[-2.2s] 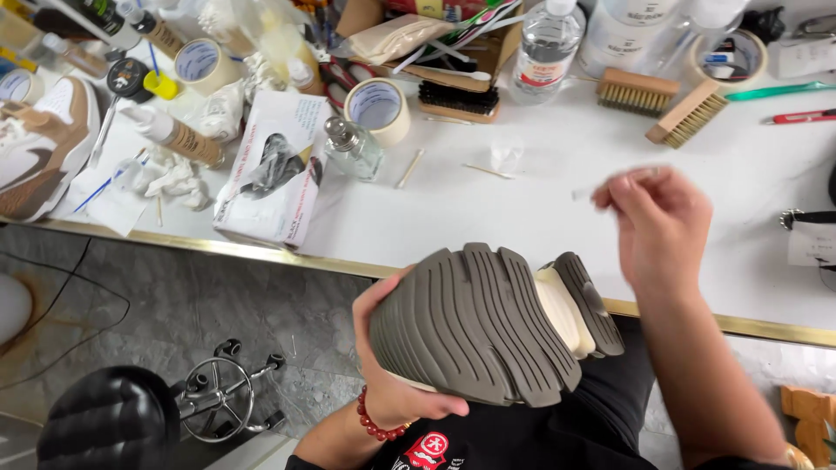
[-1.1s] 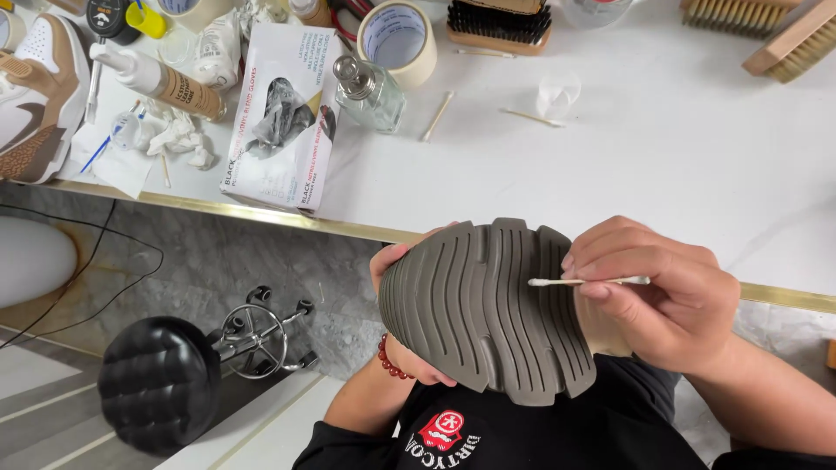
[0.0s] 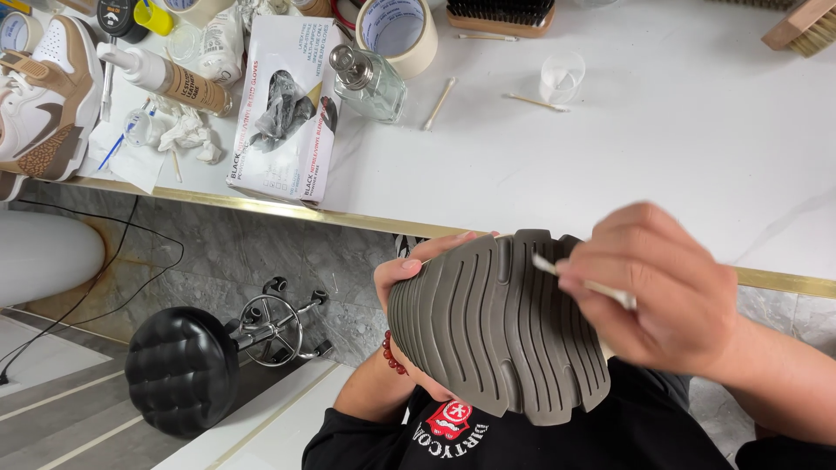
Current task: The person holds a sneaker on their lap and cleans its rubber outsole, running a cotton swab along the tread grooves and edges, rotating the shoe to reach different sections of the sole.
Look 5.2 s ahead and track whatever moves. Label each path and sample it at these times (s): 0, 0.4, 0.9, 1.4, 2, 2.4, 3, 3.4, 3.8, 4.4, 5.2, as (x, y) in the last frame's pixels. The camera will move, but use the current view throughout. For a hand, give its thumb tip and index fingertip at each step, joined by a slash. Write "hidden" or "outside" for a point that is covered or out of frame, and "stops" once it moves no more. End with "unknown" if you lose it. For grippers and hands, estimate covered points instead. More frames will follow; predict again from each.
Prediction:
sneaker with gray grooved sole: (496, 326) (502, 321) (506, 307) (505, 299) (504, 294) (508, 306) (515, 316) (512, 313) (513, 314) (512, 305) (511, 299)
wooden cotton swab: (584, 282) (590, 301) (602, 392) (614, 364) (604, 340) (581, 265) (586, 234) (590, 232) (591, 245) (595, 284) (607, 341)
left hand: (471, 397)/(418, 263) (478, 396)/(420, 257) (472, 385)/(419, 243) (474, 378)/(418, 234) (470, 372)/(415, 231) (475, 379)/(417, 241) (477, 395)/(416, 252) (474, 388)/(415, 253) (472, 390)/(417, 253) (468, 383)/(415, 244) (474, 379)/(420, 237)
right hand: (560, 268)/(570, 263) (568, 290)/(576, 281) (580, 395)/(582, 378) (584, 378)/(579, 367) (572, 334)/(571, 328) (548, 267)/(558, 262) (557, 227)/(567, 229) (560, 228)/(569, 229) (563, 239)/(572, 238) (568, 273)/(568, 266) (567, 333)/(574, 320)

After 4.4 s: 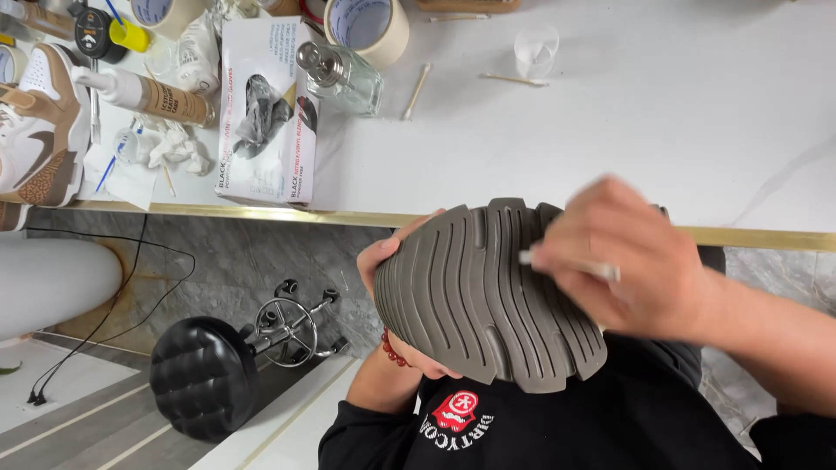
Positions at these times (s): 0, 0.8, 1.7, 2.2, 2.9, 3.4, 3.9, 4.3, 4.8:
sneaker with gray grooved sole: (494, 294) (490, 288) (495, 301) (500, 299) (501, 296) (493, 296) (496, 289) (509, 308) (522, 320)
wooden cotton swab: (570, 265) (584, 323) (585, 322) (581, 283) (611, 388) (592, 327) (604, 358) (579, 230) (622, 177)
left hand: (458, 375)/(389, 243) (462, 371)/(393, 236) (469, 352)/(405, 254) (467, 370)/(406, 246) (462, 379)/(394, 248) (463, 381)/(392, 249) (462, 379)/(389, 238) (483, 389)/(402, 255) (491, 405)/(409, 270)
right hand: (544, 257)/(539, 251) (546, 318)/(547, 305) (550, 320)/(548, 306) (550, 277)/(548, 269) (581, 384)/(570, 368) (558, 321)/(557, 317) (567, 348)/(571, 340) (550, 240)/(551, 238) (616, 184)/(630, 222)

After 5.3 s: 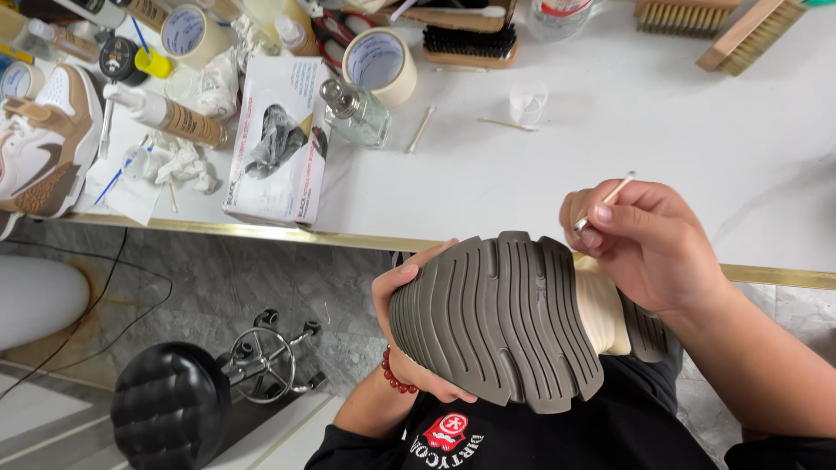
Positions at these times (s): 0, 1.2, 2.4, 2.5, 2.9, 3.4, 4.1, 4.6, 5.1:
sneaker with gray grooved sole: (509, 320) (480, 295) (478, 279) (480, 278) (496, 273) (506, 321) (459, 344) (443, 342) (436, 344)
wooden cotton swab: (606, 200) (579, 276) (571, 257) (569, 278) (596, 270) (608, 327) (502, 340) (494, 349) (488, 350)
left hand: (476, 397)/(410, 270) (443, 348)/(387, 253) (440, 335)/(386, 236) (439, 334)/(387, 234) (439, 334)/(391, 232) (452, 344)/(422, 270) (415, 352)/(404, 277) (402, 349)/(392, 278) (394, 352)/(386, 284)
right hand: (599, 211)/(598, 233) (555, 279)/(558, 268) (541, 253)/(545, 241) (537, 279)/(541, 263) (569, 266)/(576, 252) (581, 320)/(579, 311) (508, 346)/(508, 340) (493, 348)/(493, 345) (482, 345)/(486, 341)

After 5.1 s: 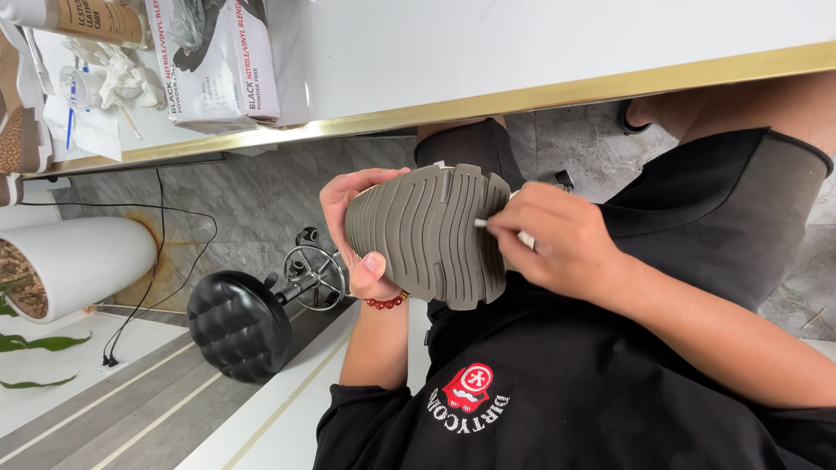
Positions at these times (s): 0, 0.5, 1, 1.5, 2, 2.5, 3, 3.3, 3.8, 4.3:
wooden cotton swab: (503, 231) (504, 231) (506, 232) (502, 240) (502, 247) (503, 250) (499, 258) (499, 254) (499, 254) (497, 244)
right hand: (496, 227)/(498, 221) (498, 226)/(500, 223) (498, 226)/(501, 225) (497, 237)/(497, 237) (501, 250)/(497, 242) (502, 254)/(499, 246) (493, 259)/(495, 254) (499, 254)/(497, 250) (500, 256)/(498, 253) (492, 243)/(491, 239)

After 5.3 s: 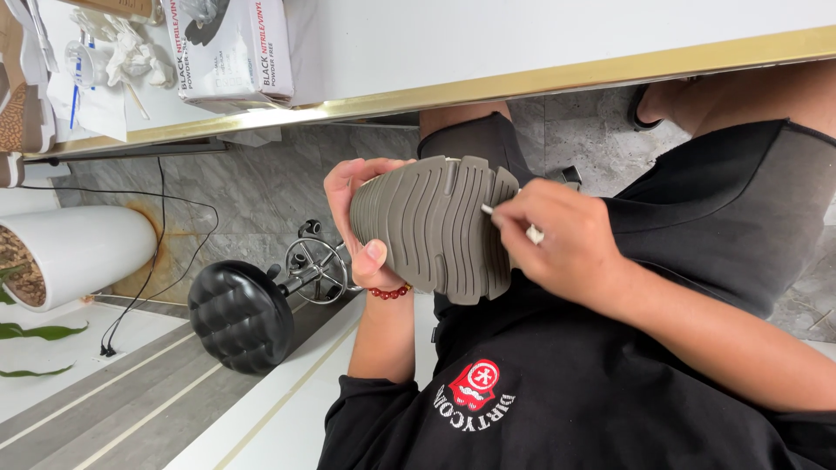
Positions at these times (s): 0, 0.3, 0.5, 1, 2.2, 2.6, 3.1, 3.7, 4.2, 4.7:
sneaker with gray grooved sole: (439, 227) (440, 231) (438, 230) (433, 230) (438, 235) (432, 239) (403, 245) (375, 263) (368, 271) (376, 270)
wooden cotton swab: (511, 222) (506, 240) (507, 231) (504, 236) (525, 244) (646, 95) outside stops
left hand: (380, 242)/(358, 160) (378, 245)/(360, 167) (376, 244)/(357, 163) (367, 242)/(349, 160) (364, 243)/(348, 163) (352, 246)/(339, 167) (330, 257)/(310, 182) (306, 276)/(282, 210) (301, 287)/(277, 220) (312, 283)/(290, 209)
right hand: (502, 218)/(503, 216) (498, 238)/(498, 237) (497, 226)/(502, 226) (496, 233)/(499, 230) (539, 244)/(537, 255) (657, 101)/(651, 104) outside outside outside outside

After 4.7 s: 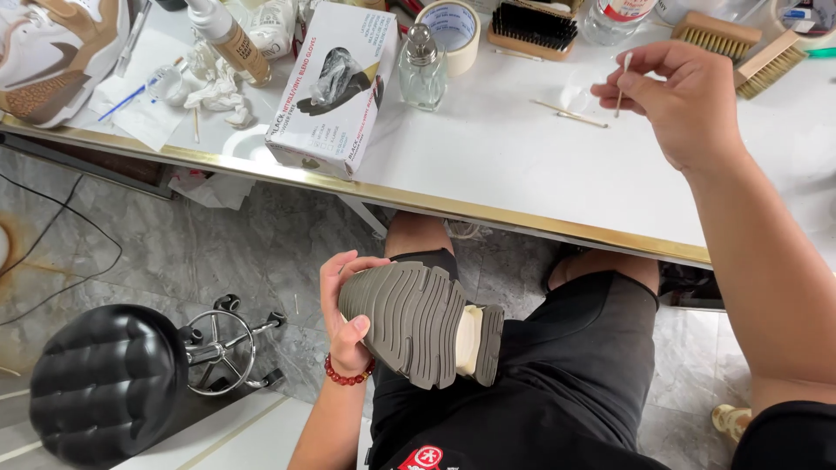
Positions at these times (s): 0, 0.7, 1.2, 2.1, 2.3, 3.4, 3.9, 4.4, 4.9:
sneaker with gray grooved sole: (418, 324) (419, 323) (418, 324) (437, 304) (446, 301) (455, 298) (456, 298) (457, 300) (460, 293)
wooden cotton swab: (622, 85) (589, 78) (578, 77) (494, 316) (493, 321) (498, 298) (470, 354) (471, 355) (486, 344)
left hand: (364, 318)/(354, 252) (366, 317)/(353, 252) (365, 318)/(348, 253) (378, 285)/(393, 228) (388, 276)/(405, 225) (394, 270)/(409, 213) (394, 270)/(407, 209) (396, 267)/(409, 207) (398, 260)/(415, 207)
right hand: (623, 73)/(620, 62) (602, 71)/(606, 63) (595, 74)/(600, 77) (512, 320)/(509, 311) (503, 326)/(504, 319) (502, 319)/(509, 322) (492, 355)/(489, 346) (490, 359)/(490, 347) (501, 354)/(502, 344)

